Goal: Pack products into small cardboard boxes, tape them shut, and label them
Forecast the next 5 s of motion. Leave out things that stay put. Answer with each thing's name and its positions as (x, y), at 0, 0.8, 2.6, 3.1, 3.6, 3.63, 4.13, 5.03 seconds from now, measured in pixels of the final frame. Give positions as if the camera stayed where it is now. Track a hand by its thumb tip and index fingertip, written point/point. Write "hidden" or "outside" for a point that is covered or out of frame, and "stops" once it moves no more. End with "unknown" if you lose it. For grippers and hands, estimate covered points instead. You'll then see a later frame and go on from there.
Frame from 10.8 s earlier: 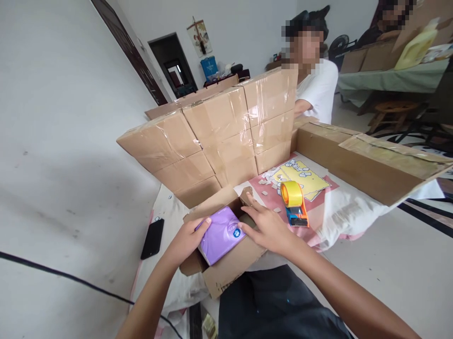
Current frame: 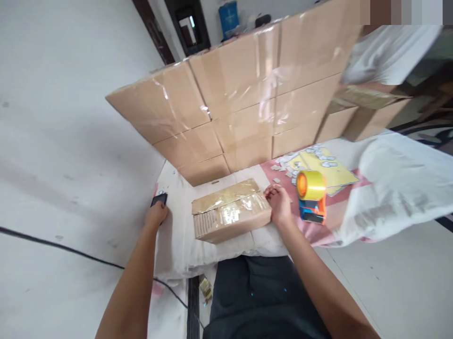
tape dispenser with yellow roll: (311, 196) (308, 196) (312, 199) (311, 198) (309, 199) (308, 198) (304, 196) (300, 204)
left hand: (171, 205)/(166, 207) (189, 208)/(193, 212) unknown
right hand: (274, 186)/(271, 191) (300, 195)/(307, 191) (303, 195)/(306, 186) (303, 194)/(306, 186) (309, 205)/(305, 189) (309, 205)/(305, 189) (308, 205)/(304, 189) (309, 196)/(297, 197)

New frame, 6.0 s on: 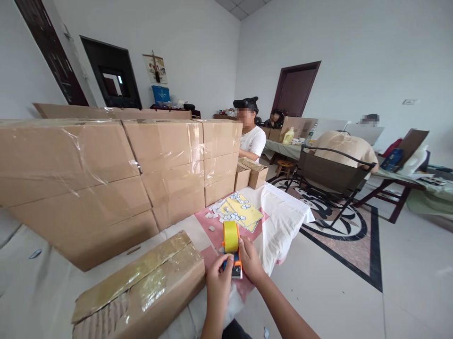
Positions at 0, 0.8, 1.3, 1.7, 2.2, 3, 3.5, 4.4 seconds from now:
tape dispenser with yellow roll: (231, 247) (237, 240) stops
left hand: (233, 255)/(234, 256) (240, 258)/(240, 263) (243, 258)/(243, 261) stops
right hand: (240, 237)/(236, 249) (246, 239)/(240, 248) stops

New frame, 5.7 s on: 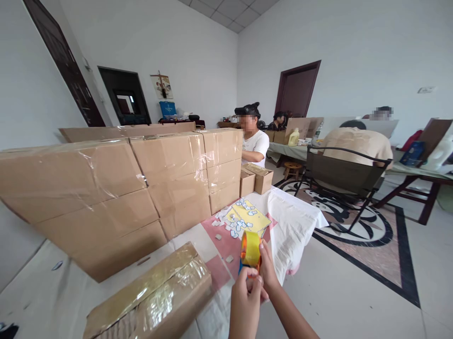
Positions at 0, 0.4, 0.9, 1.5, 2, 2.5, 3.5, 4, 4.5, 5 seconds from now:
tape dispenser with yellow roll: (250, 254) (251, 255) (252, 255) (250, 257) (248, 255) (242, 259) hidden hidden outside (298, 323)
strip of clear tape: hidden hidden hidden hidden hidden hidden (257, 312) outside outside outside
left hand: (261, 272)/(260, 278) (265, 275)/(264, 280) (263, 283)/(263, 283) (261, 287)/(264, 285) (256, 285)/(257, 282) (245, 284)/(245, 283) (264, 316)/(259, 312) outside unknown

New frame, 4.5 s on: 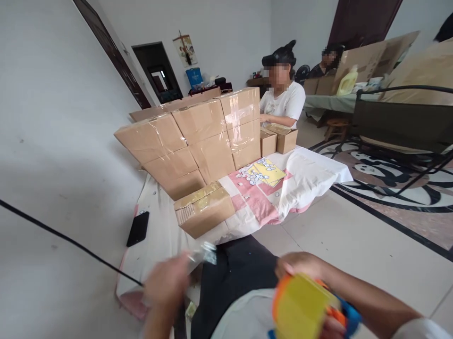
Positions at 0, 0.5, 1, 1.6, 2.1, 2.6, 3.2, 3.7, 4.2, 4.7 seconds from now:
tape dispenser with yellow roll: (308, 309) (283, 222) (260, 188) stops
strip of clear tape: (202, 253) (175, 264) (183, 244) (192, 252) (193, 263) (193, 250) (186, 217) (185, 212) (189, 204) (190, 186)
left hand: (188, 271)/(188, 269) (164, 247)/(164, 246) (179, 239)/(182, 235) (195, 254)/(193, 247) (202, 267)/(201, 257) (207, 269)/(206, 259) (187, 261)/(183, 253) (186, 233)/(186, 221) (192, 239)/(187, 228) (186, 232)/(170, 225)
right hand: (277, 261)/(283, 272) (280, 194)/(279, 219) (260, 171)/(259, 180) (191, 237)/(188, 224) (186, 246)/(178, 239) (191, 243)/(190, 244) (171, 196)/(173, 191) (174, 204)/(171, 198) (194, 189)/(184, 172) (190, 183)/(184, 173)

